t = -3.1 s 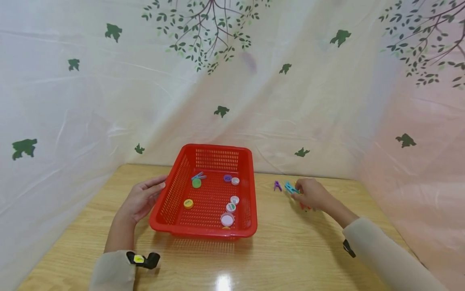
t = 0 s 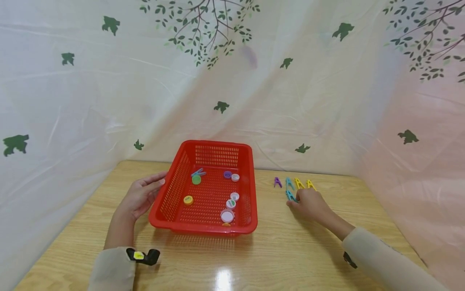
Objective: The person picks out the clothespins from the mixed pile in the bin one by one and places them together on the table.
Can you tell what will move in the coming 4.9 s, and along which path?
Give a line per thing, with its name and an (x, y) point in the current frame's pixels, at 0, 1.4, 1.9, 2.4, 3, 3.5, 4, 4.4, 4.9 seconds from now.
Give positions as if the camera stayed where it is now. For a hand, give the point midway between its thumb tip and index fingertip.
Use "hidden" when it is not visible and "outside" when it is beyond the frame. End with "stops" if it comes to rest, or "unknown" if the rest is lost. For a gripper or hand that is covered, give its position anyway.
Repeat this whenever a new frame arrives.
right hand: (294, 204) (291, 189) (273, 164) (253, 146) (228, 142) (208, 147) (205, 157) (203, 166) (200, 173)

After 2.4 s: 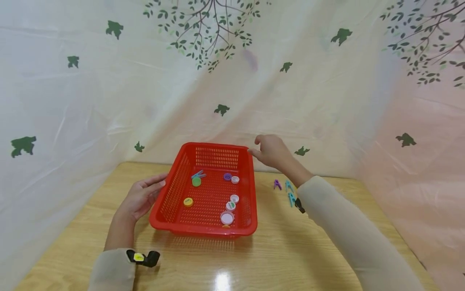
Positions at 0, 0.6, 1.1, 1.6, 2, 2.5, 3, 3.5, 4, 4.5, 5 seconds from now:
light blue clothespin: (198, 175) (198, 175) (198, 175) (198, 175) (198, 175) (198, 175) (196, 176) (195, 176) (197, 174) (194, 166) (194, 157)
right hand: (252, 149) (228, 144) (209, 149) (205, 159) (203, 168) (200, 175) (201, 180) (201, 180) (202, 177) (200, 170) (200, 161)

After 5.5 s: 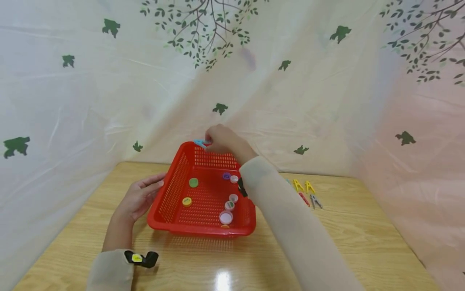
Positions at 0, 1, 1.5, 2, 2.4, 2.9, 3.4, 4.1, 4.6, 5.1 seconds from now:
light blue clothespin: (201, 144) (233, 141) (260, 153) (277, 172) (280, 188) (279, 198) stops
right hand: (207, 148) (240, 147) (265, 158) (280, 176) (282, 194) (279, 202) (278, 202) (280, 204) (285, 201) (293, 191)

